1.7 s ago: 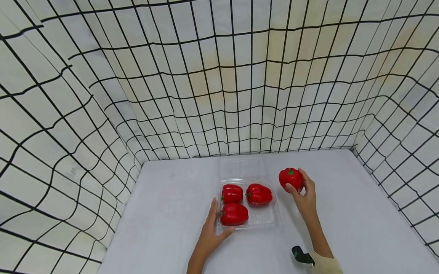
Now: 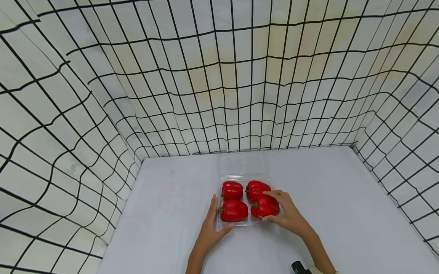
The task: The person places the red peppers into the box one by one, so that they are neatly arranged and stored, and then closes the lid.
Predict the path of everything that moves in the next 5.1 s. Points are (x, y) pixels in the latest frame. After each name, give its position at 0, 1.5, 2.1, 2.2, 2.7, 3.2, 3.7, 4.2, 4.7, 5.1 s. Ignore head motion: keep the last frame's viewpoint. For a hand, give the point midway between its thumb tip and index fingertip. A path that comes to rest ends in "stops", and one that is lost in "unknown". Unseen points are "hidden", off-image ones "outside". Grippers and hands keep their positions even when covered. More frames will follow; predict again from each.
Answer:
clear plastic hinged box lid: (243, 164) (243, 164) (243, 164) (243, 164) (243, 164) (243, 164) (243, 164) (244, 163) (244, 152) (246, 161)
right hand: (253, 205) (252, 207) (250, 207) (251, 207) (255, 202) (266, 178) (263, 168) (261, 168) (263, 165) (265, 171)

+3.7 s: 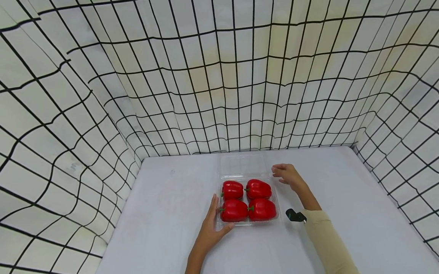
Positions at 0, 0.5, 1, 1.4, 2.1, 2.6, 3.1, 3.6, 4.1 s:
clear plastic hinged box lid: (244, 163) (244, 163) (244, 152) (246, 161) (248, 198) stops
right hand: (264, 168) (261, 168) (263, 165) (265, 171) (268, 183) (269, 193) (273, 214) (273, 220) (273, 220)

